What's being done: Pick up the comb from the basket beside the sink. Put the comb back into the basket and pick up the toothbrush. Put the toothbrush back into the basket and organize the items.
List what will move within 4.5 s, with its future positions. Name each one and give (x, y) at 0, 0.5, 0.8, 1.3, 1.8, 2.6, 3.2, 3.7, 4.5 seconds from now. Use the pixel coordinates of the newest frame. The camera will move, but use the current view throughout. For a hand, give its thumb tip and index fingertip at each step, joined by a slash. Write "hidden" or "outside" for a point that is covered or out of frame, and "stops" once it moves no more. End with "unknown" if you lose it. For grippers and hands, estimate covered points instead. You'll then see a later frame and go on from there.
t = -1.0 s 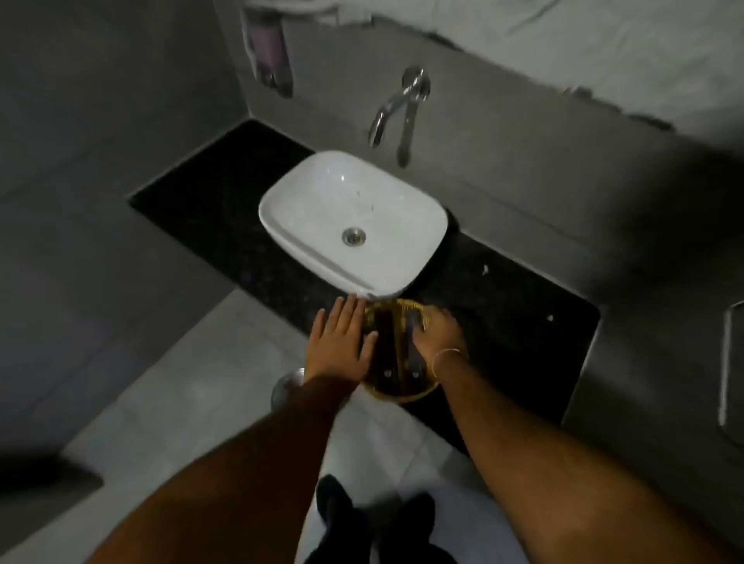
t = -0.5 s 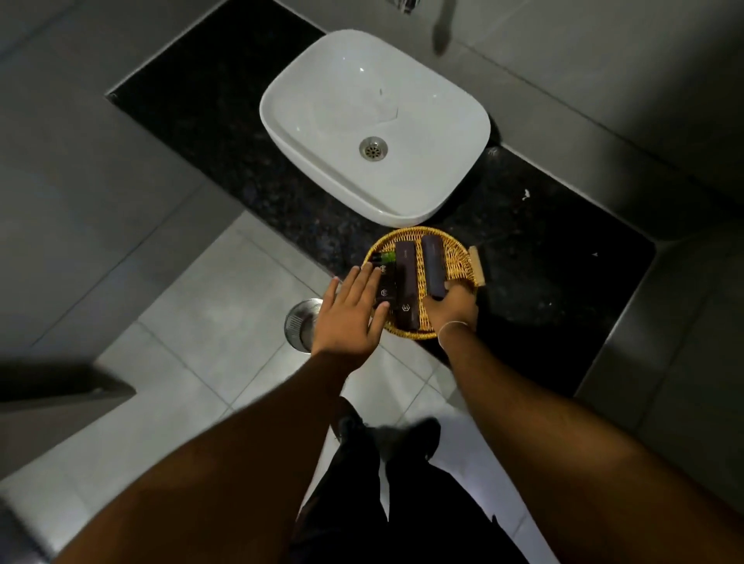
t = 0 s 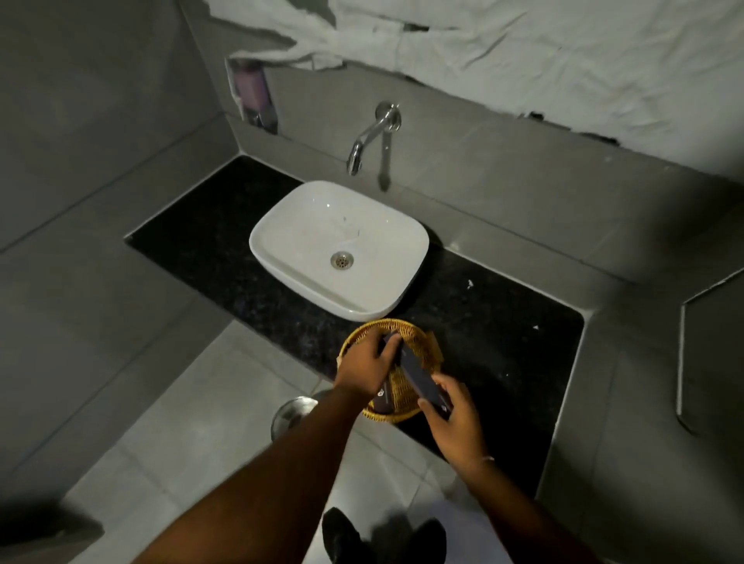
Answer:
long dark cardboard toothbrush box: (420, 377) (429, 368) (423, 348) (392, 383) (373, 376) (341, 324) (255, 449) (284, 421) hidden
white toothbrush: hidden hidden hidden hidden hidden (394, 379) (406, 399) (414, 468) (386, 408)
small toothpaste tube: hidden hidden hidden hidden hidden (413, 399) (428, 424) (438, 500) (402, 440)
left hand: (398, 334)/(395, 344) (394, 343)/(386, 345) (407, 340)/(384, 322) (414, 375)/(426, 366) (381, 387)/(383, 351) (311, 288)/(304, 271) (274, 489)/(275, 483) (277, 452)/(265, 437) (299, 422)/(309, 422)
right hand: (420, 405)/(429, 380) (441, 397)/(444, 368) (429, 385)/(440, 360) (459, 333)/(432, 342) (401, 366)/(398, 379) (405, 379)/(409, 406) (429, 414)/(427, 429) (444, 493)/(433, 519) (406, 424)/(399, 444)

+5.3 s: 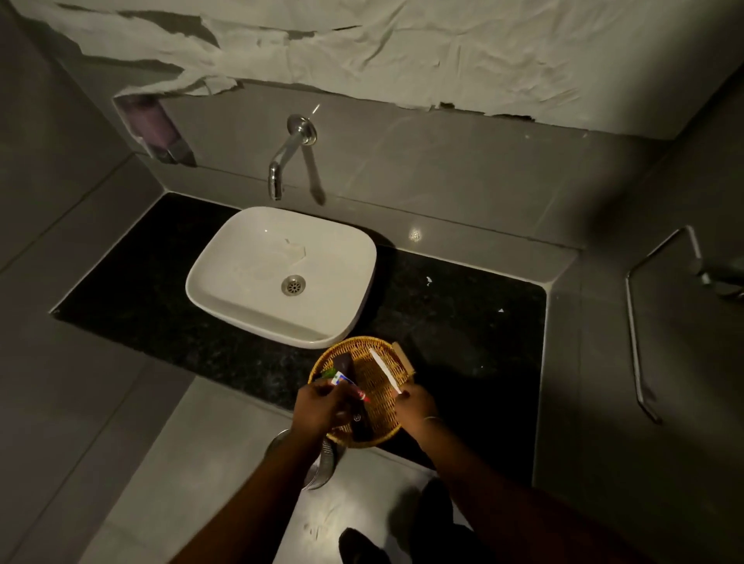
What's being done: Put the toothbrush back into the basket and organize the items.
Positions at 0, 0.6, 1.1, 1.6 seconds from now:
small toothpaste tube: (349, 385) (365, 381) (369, 395) (365, 391)
left hand: (352, 389)/(355, 397) (366, 375)/(366, 384) (369, 379)/(366, 380) (332, 368)/(324, 349)
right hand: (399, 394)/(394, 394) (377, 382)/(393, 388) (387, 387)/(394, 393) (389, 360)/(397, 375)

